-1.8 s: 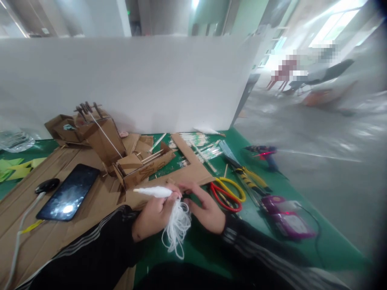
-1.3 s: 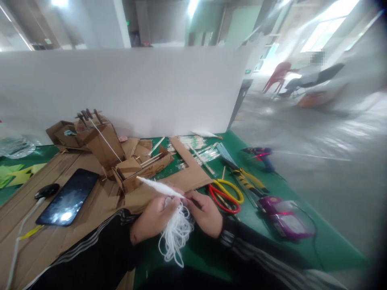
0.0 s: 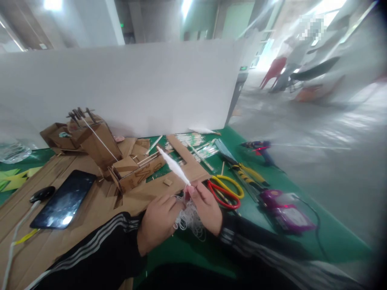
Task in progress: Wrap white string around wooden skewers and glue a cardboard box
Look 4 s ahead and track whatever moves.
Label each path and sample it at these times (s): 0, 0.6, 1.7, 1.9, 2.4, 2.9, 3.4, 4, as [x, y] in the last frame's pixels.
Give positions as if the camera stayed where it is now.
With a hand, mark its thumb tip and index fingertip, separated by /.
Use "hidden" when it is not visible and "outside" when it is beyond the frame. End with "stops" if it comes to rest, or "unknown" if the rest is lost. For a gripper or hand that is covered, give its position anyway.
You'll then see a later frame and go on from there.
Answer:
wooden skewer wrapped in white string: [175, 167] [186, 158] [180, 163] [175, 167] [188, 158] [193, 154] [231, 102] hidden
loose bundle of white string: [190, 219] [192, 220] [193, 225] [191, 229] [193, 223] [198, 226] [217, 141] [208, 147]
long cardboard box with skewers: [138, 168] [138, 168] [138, 168] [138, 168] [138, 168] [138, 168] [146, 164] [151, 170]
left hand: [178, 214]/[182, 211] [177, 207]/[167, 216] [189, 221]/[186, 207] [188, 225]/[187, 220] [180, 223]/[181, 222] [177, 221]/[181, 217] [146, 169]/[144, 166] [137, 174]/[138, 167]
right hand: [190, 186]/[188, 195] [195, 181]/[194, 192] [191, 184]/[190, 193] [187, 188]/[186, 198] [198, 178]/[196, 189] [205, 176]/[202, 184] [240, 96]/[228, 103] [200, 142]/[202, 142]

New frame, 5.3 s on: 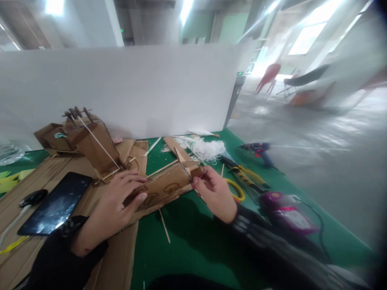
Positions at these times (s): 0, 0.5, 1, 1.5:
long cardboard box with skewers: [165, 185] [165, 186] [166, 187] [162, 177]
right hand: [194, 177]/[195, 179] [195, 177]/[194, 178] [199, 178]/[196, 180] [202, 187]/[200, 170]

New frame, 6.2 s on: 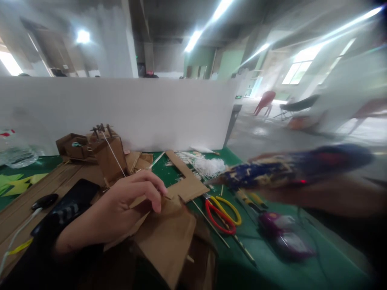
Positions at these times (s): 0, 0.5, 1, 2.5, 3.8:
long cardboard box with skewers: [172, 238] [186, 236] [189, 235] [188, 234] [191, 233]
blue hot glue gun: hidden [245, 188] [238, 183] [236, 182] [231, 177]
left hand: [154, 198]/[156, 213] [173, 192]/[181, 191] [181, 186]/[189, 185] stops

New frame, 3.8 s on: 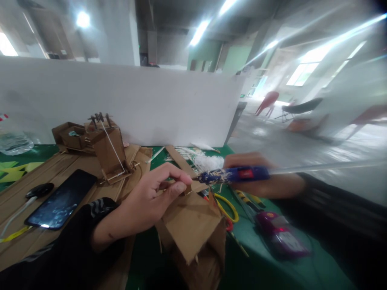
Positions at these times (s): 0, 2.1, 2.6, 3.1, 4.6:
loose bundle of white string: [209, 164] [209, 164] [209, 164] [207, 163] [192, 222]
long cardboard box with skewers: [192, 231] [211, 207] [161, 132] [158, 138] [164, 136]
blue hot glue gun: [236, 175] [253, 166] stops
left hand: [184, 184]/[191, 182] [189, 218]/[189, 155] [164, 128]/[152, 103] [163, 130]/[154, 111] [184, 204]/[188, 195]

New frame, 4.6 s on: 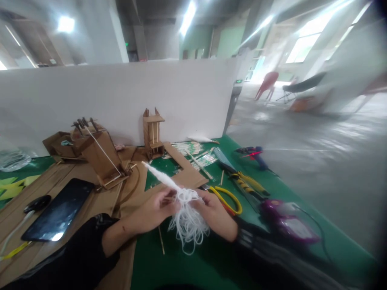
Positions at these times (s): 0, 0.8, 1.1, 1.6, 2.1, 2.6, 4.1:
wooden skewer wrapped in white string: [163, 178] [186, 183] [211, 161] [196, 171] [188, 182] [186, 197] [186, 202]
loose bundle of white string: [189, 221] [178, 234] [185, 226] [185, 220] [176, 233] [171, 234] [174, 234]
left hand: [179, 203]/[184, 192] [183, 215]/[189, 194] [170, 214]/[187, 208] [188, 212]/[189, 192] [185, 205]/[188, 211] [164, 204]/[173, 202] [154, 208]/[149, 229]
right hand: [187, 199]/[185, 201] [180, 191]/[173, 188] [209, 163]/[203, 161] [193, 179]/[186, 176] [188, 186]/[186, 194] [177, 211]/[180, 215] [180, 221]/[182, 215]

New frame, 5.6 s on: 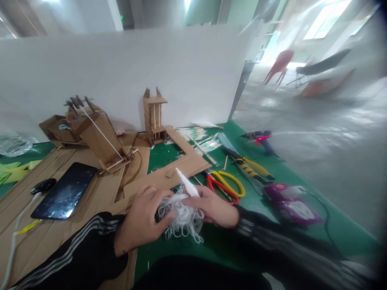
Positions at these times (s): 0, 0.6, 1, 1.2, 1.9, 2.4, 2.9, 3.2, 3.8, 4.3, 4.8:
wooden skewer wrapped in white string: [189, 186] [198, 173] [195, 182] [186, 196] [191, 186] [190, 189] [190, 189] [192, 187] [194, 183] [197, 168] [180, 195]
loose bundle of white string: [181, 216] [183, 214] [182, 217] [179, 220] [178, 214] [178, 219] [178, 218] [183, 217] [182, 215] [188, 212] [181, 222]
left hand: [172, 210]/[173, 196] [166, 206]/[167, 203] [169, 201]/[174, 200] [171, 201]/[173, 208] [162, 195]/[169, 193] [160, 195]/[166, 208] [161, 199]/[165, 208] [174, 219]/[170, 209] [170, 206]/[168, 208] [171, 219]/[176, 209] [170, 207]/[168, 204]
right hand: [182, 199]/[183, 200] [188, 180]/[189, 187] [184, 199]/[183, 194] [182, 215]/[177, 205] [187, 202]/[184, 203] [181, 208]/[180, 206] [181, 205]/[181, 205] [182, 202]/[183, 204] [183, 193]/[182, 195] [188, 175]/[188, 183] [181, 213]/[175, 208]

